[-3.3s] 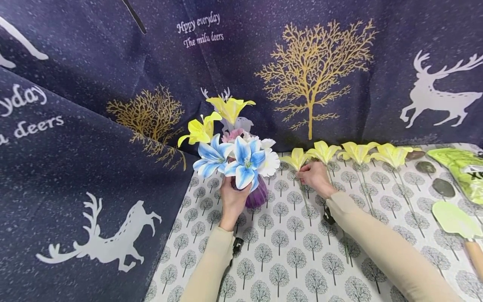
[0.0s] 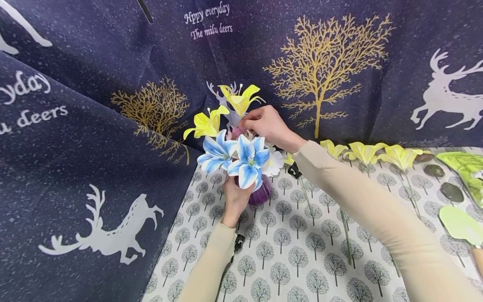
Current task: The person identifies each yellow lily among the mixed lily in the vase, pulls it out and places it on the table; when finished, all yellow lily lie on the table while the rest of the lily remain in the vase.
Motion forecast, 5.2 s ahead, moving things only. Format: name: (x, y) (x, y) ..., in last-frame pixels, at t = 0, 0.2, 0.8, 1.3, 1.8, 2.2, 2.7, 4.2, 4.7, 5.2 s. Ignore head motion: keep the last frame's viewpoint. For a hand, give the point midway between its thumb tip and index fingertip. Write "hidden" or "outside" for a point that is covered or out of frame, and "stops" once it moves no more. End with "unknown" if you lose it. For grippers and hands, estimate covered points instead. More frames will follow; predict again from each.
yellow lily with green stem: (240, 102) (244, 98) (273, 64) (319, 39) (315, 50) (328, 46) (406, 25) (285, 132) (282, 133) (288, 200)
right hand: (240, 123) (242, 119) (262, 90) (295, 68) (292, 80) (303, 72) (361, 48) (285, 151) (281, 153) (280, 159)

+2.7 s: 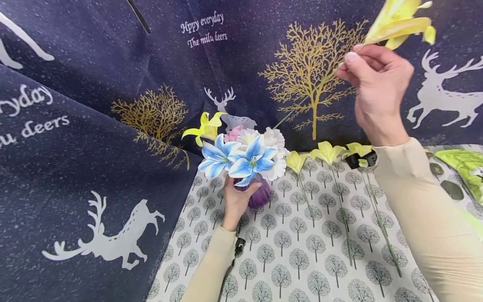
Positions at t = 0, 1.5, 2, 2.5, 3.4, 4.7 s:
yellow lily with green stem: (389, 29) (281, 135) (279, 136) (287, 202) (287, 208) (286, 209)
right hand: (349, 52) (282, 153) (279, 155) (278, 161) (280, 175) (253, 114)

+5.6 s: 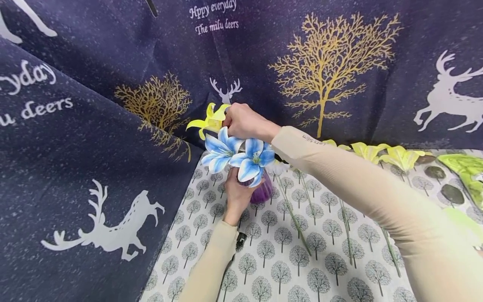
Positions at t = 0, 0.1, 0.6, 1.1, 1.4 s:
yellow lily with green stem: (212, 122) (213, 120) (215, 112) (232, 78) (257, 59)
right hand: (226, 131) (224, 133) (226, 130) (234, 105) (251, 90)

